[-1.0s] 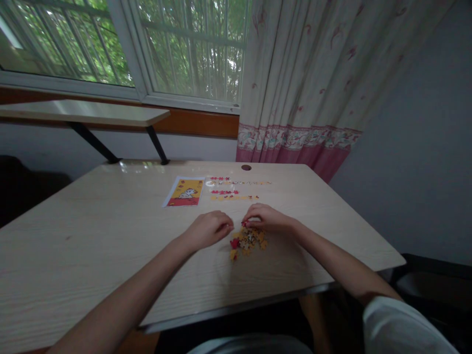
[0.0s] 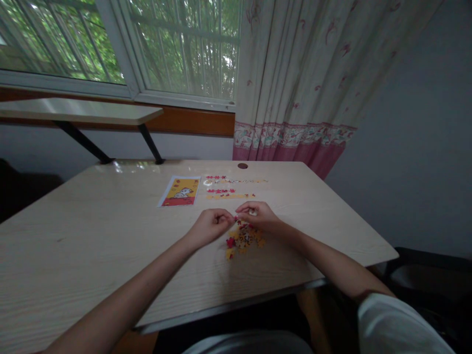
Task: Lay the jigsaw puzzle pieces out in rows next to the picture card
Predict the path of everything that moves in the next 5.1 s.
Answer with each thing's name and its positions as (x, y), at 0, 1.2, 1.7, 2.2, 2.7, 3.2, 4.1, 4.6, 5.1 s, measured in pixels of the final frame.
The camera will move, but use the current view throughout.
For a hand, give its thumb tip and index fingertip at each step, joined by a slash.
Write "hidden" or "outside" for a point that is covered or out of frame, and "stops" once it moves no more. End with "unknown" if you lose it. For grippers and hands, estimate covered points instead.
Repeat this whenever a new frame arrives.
small red puzzle piece: (236, 218) (234, 218) (251, 199) (241, 187) (239, 190) stops
yellow puzzle piece with red mark: hidden hidden hidden hidden hidden (240, 224) (233, 216) (233, 216) (252, 196)
right hand: (238, 215)/(236, 213) (238, 223)/(237, 214) (252, 203)/(253, 196) (242, 191)/(243, 188) (240, 192)/(241, 189) (247, 215)/(241, 213) (235, 220)/(229, 213) (233, 223)/(231, 212) (251, 200)/(250, 192)

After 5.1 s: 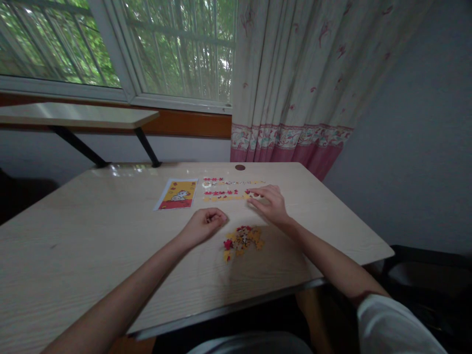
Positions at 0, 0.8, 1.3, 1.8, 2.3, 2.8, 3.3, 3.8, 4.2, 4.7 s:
left hand: (226, 219)/(226, 223) (220, 220)/(221, 224) (209, 210)/(210, 206) (216, 210)/(215, 204) (214, 216)/(212, 210) (219, 214)/(220, 207) (231, 209)/(231, 202) (233, 217)/(233, 209) (220, 216)/(219, 206) (220, 219)/(215, 206)
right hand: (248, 202)/(247, 193) (260, 199)/(258, 195) (256, 202)/(252, 198) (251, 205)/(249, 199) (254, 207)/(251, 203) (247, 205)/(245, 199) (240, 207)/(237, 199) (243, 212)/(240, 206) (259, 203)/(254, 201) (258, 206)/(252, 203)

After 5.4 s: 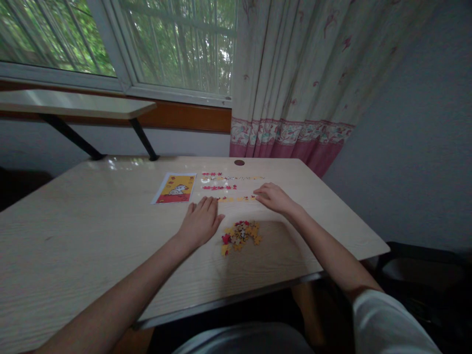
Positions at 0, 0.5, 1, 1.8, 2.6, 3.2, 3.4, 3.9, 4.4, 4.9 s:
left hand: (222, 214)/(217, 201) (223, 215)/(220, 203) (232, 215)/(231, 203) (233, 215)/(231, 203) (239, 215)/(244, 203) (194, 196)/(200, 188) (194, 196)/(203, 190) (211, 194)/(216, 191) (209, 201)/(216, 196) (200, 198)/(207, 195)
right hand: (256, 198)/(253, 194) (253, 200)/(254, 197) (262, 198)/(262, 198) (260, 198)/(258, 197) (252, 198)/(250, 196) (260, 197)/(258, 196) (254, 193)/(250, 193) (226, 193)/(222, 189) (226, 199)/(221, 195) (240, 193)/(234, 190)

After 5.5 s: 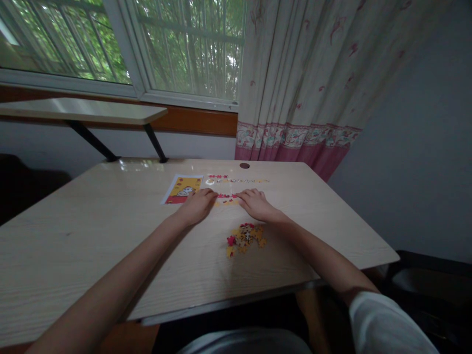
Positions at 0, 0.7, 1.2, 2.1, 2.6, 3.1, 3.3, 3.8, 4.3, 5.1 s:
left hand: (209, 201)/(217, 196) (216, 210)/(224, 203) (219, 213)/(225, 206) (206, 207)/(210, 199) (208, 206)/(210, 200) (210, 205)/(211, 200) (209, 205)/(210, 200) (203, 204)/(207, 200) (221, 207)/(224, 200) (219, 205)/(218, 199)
right hand: (240, 201)/(236, 196) (241, 211)/(237, 200) (233, 216)/(230, 204) (252, 211)/(248, 201) (255, 210)/(250, 200) (259, 208)/(252, 204) (264, 202)/(259, 199) (266, 202)/(264, 201) (231, 208)/(229, 196) (237, 205)/(235, 196)

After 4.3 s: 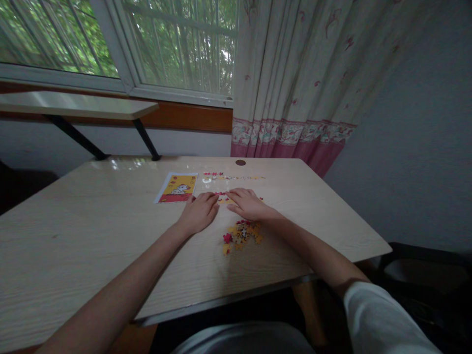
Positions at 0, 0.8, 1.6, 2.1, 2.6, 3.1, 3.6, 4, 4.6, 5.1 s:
joined pair of red puzzle pieces: (242, 222) (242, 222) (241, 223) (240, 221) (237, 218) (236, 215) (253, 193) (255, 193) (248, 173) (230, 174)
left hand: (217, 205)/(220, 198) (215, 203)/(214, 197) (232, 240)/(232, 234) (233, 225)/(234, 227) (233, 221)/(233, 223) (232, 219)/(232, 222) (225, 220)/(226, 222) (224, 223)/(226, 225) stops
right hand: (227, 205)/(225, 194) (233, 203)/(232, 194) (245, 227)/(239, 221) (243, 224)/(239, 223) (241, 223)/(239, 218) (243, 215)/(242, 215) (259, 197)/(257, 197) (262, 195)/(260, 195) (252, 173)/(251, 174) (236, 173)/(236, 174)

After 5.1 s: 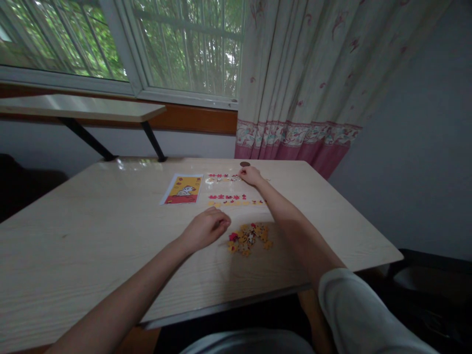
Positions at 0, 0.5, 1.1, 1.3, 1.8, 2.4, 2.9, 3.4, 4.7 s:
joined pair of red puzzle pieces: (253, 226) (253, 226) (253, 226) (249, 225) (241, 221) (234, 210) (238, 210) (253, 193) (242, 176)
left hand: (227, 224)/(228, 227) (226, 224)/(228, 227) (230, 226)/(231, 230) (231, 226)/(232, 230) (235, 226)/(237, 224) (231, 213)/(227, 218) (233, 214)/(230, 216) (230, 219)/(230, 221) (230, 221)/(230, 224)
right hand: (240, 175)/(240, 175) (239, 174)/(238, 176) (246, 219)/(244, 217) (249, 234)/(247, 230) (240, 227)/(240, 224) (243, 207)/(241, 209) (243, 211)/(242, 211) (258, 196)/(255, 195) (245, 176)/(245, 175)

